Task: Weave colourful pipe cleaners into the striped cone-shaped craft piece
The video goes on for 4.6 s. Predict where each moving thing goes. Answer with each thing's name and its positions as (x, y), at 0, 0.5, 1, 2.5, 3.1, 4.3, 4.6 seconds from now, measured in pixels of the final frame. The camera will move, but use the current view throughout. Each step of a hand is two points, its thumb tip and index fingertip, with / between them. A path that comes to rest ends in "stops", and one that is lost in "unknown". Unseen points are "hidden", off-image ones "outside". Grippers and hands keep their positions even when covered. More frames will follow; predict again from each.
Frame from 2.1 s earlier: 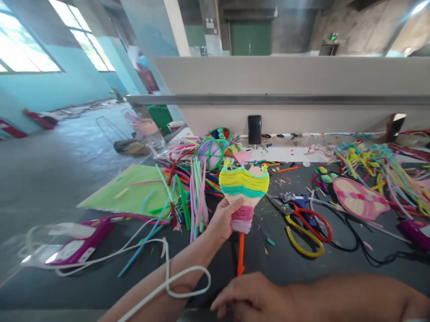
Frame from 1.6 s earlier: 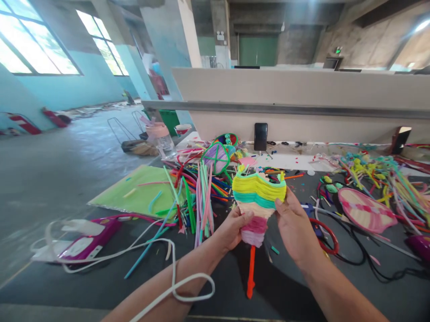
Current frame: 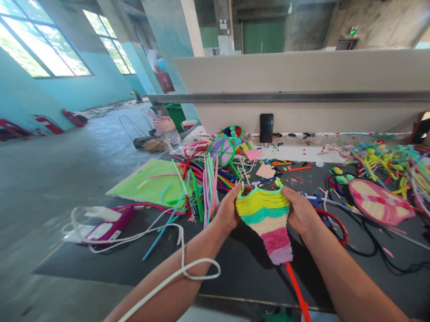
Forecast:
striped cone-shaped craft piece with orange handle: (269, 224) (271, 229) (272, 232) (262, 246) (262, 247) (263, 247) (265, 236)
light green pipe cleaner: hidden hidden hidden hidden hidden (184, 154) (236, 160)
left hand: (242, 184)/(250, 189) (244, 185)/(248, 194) (245, 184)/(247, 197) (206, 177)/(204, 177) (212, 176)/(209, 174) (195, 165)/(193, 165) (212, 173)/(212, 169)
right hand: (282, 189)/(276, 185) (279, 191)/(277, 187) (278, 192)/(277, 189) (264, 202)/(261, 202) (264, 203)/(261, 203) (264, 204)/(260, 203) (273, 195)/(272, 195)

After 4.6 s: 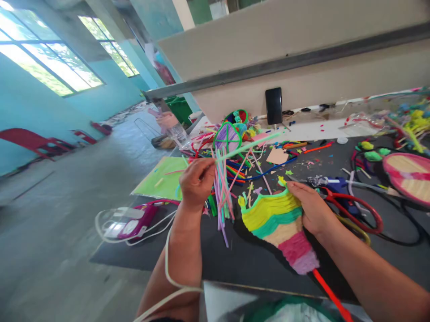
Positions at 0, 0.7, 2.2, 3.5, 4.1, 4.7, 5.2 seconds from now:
striped cone-shaped craft piece with orange handle: (279, 229) (300, 208) (287, 226) (288, 209) (268, 223) (280, 242) (283, 238)
light green pipe cleaner: (239, 149) (241, 173) (237, 193) (288, 175) (277, 186) (277, 183) (270, 181)
left hand: (214, 167)/(214, 162) (215, 179)/(222, 175) (279, 191)/(282, 186) (266, 177)/(265, 169) (275, 187)/(273, 191) (286, 203)/(286, 206) (287, 200)/(281, 205)
right hand: (285, 185)/(284, 184) (324, 169)/(321, 167) (295, 183)/(291, 174) (309, 174)/(308, 170) (296, 184)/(288, 168) (281, 190)/(273, 178) (283, 190)/(272, 184)

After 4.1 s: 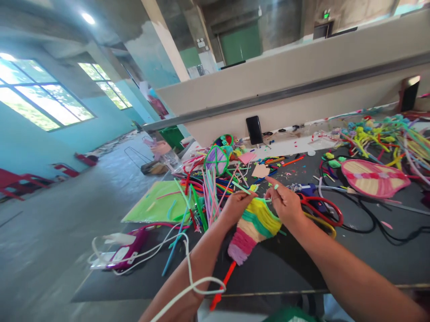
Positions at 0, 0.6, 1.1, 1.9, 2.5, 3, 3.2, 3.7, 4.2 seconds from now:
striped cone-shaped craft piece with orange handle: (252, 228) (262, 242) (264, 238) (260, 242) (261, 232) (266, 224) (268, 226) (264, 227) (264, 227)
light green pipe cleaner: (257, 195) (256, 192) (251, 191) (271, 193) (272, 196) (269, 191) stops
left hand: (256, 196)/(256, 200) (266, 208)/(267, 212) (266, 206)/(263, 212) (264, 213)/(268, 203) (256, 204)/(259, 192) (259, 200)/(250, 183) (257, 203)/(257, 188) (256, 194)/(253, 178) (259, 195)/(265, 193)
right hand: (269, 190)/(263, 179) (258, 197)/(252, 188) (259, 196)/(251, 193) (275, 182)/(271, 189) (278, 182)/(277, 193) (272, 180)/(271, 189) (269, 185)/(268, 194) (270, 191)/(265, 198) (275, 185)/(269, 192)

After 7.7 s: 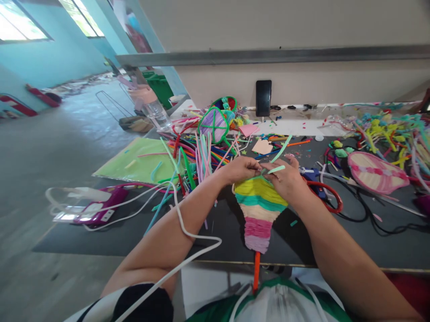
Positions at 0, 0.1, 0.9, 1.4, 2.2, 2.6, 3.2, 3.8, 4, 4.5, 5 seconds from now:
striped cone-shaped craft piece with orange handle: (259, 210) (260, 211) (260, 211) (259, 214) (260, 214) (256, 200) (256, 212) (251, 211) (251, 210) (250, 212) (249, 213)
light green pipe cleaner: (275, 164) (272, 163) (263, 171) (259, 174) (262, 174) (266, 163) (274, 180) (271, 181) (269, 180) (269, 184) (268, 186)
left hand: (261, 174)/(261, 175) (261, 175)/(261, 175) (256, 152)/(252, 155) (251, 151)/(246, 156) (252, 165)/(252, 168) (259, 165)/(257, 163) (270, 179)/(266, 176) (265, 178)/(262, 175) (263, 178)/(261, 175) (263, 179)/(258, 176) (263, 181)/(262, 178)

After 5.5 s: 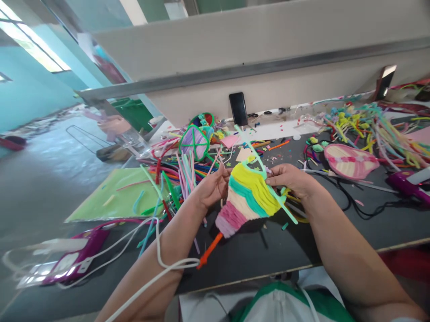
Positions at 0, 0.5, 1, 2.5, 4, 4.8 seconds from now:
striped cone-shaped craft piece with orange handle: (243, 199) (254, 167) (249, 185) (246, 186) (233, 207) (233, 208)
light green pipe cleaner: (265, 176) (285, 155) (275, 164) (237, 147) (228, 177) (227, 174)
left hand: (227, 166)/(238, 172) (217, 164)/(225, 161) (239, 181)/(242, 172) (214, 153)/(215, 150) (216, 179)/(215, 180) (216, 180)/(217, 177)
right hand: (266, 183)/(267, 184) (282, 162)/(282, 164) (273, 171)/(274, 173) (254, 177)/(250, 171) (238, 195)/(234, 185) (237, 194)/(234, 184)

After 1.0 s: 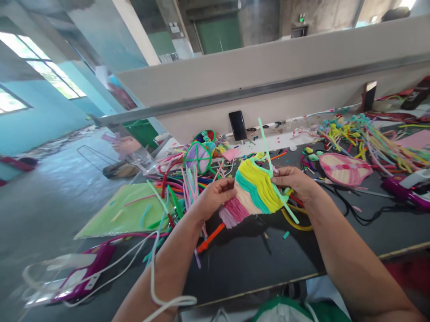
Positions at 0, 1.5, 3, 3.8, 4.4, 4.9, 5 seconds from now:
striped cone-shaped craft piece with orange handle: (249, 195) (246, 196) (235, 217) (235, 217) (235, 219) (236, 223) (238, 225)
light green pipe cleaner: (271, 174) (236, 162) (230, 188) (228, 185) (229, 191) (229, 194) (231, 195)
left hand: (239, 192)/(242, 183) (217, 168)/(218, 165) (219, 191)/(218, 191) (219, 192)/(220, 189) (218, 196)/(219, 193) (219, 200)/(220, 197) (221, 201)/(222, 199)
right hand: (270, 181)/(272, 183) (252, 187)/(249, 182) (239, 205)/(235, 196) (238, 204)/(235, 194) (238, 205)/(234, 197) (232, 204)/(231, 194) (229, 201)/(231, 191)

